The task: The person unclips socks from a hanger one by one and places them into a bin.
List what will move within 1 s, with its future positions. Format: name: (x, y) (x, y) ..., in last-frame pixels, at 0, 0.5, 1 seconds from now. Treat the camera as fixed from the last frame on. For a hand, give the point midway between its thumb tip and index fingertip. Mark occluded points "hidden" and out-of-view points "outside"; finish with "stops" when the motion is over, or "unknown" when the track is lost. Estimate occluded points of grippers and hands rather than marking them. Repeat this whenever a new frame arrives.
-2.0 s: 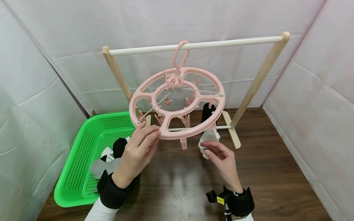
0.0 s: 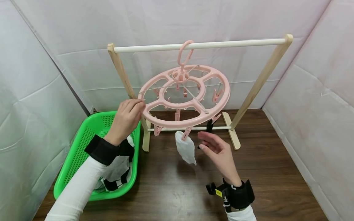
left hand: (147, 108) (147, 109) (154, 136)
right hand: (202, 138) (188, 128) (188, 132)

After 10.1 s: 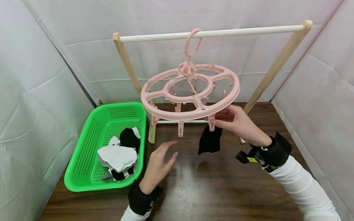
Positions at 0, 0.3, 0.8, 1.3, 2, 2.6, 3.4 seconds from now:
pink round clip hanger: (190, 90) (189, 90) (189, 91) (189, 90) (189, 90) (190, 89) (199, 89)
black sock: (210, 141) (210, 141) (196, 145) (193, 149) (190, 154) (177, 160) (151, 151)
left hand: (178, 147) (189, 142) (193, 141) (189, 144) (187, 153) (174, 154) (148, 144)
right hand: (210, 117) (203, 119) (194, 123) (193, 125) (194, 122) (196, 121) (201, 128)

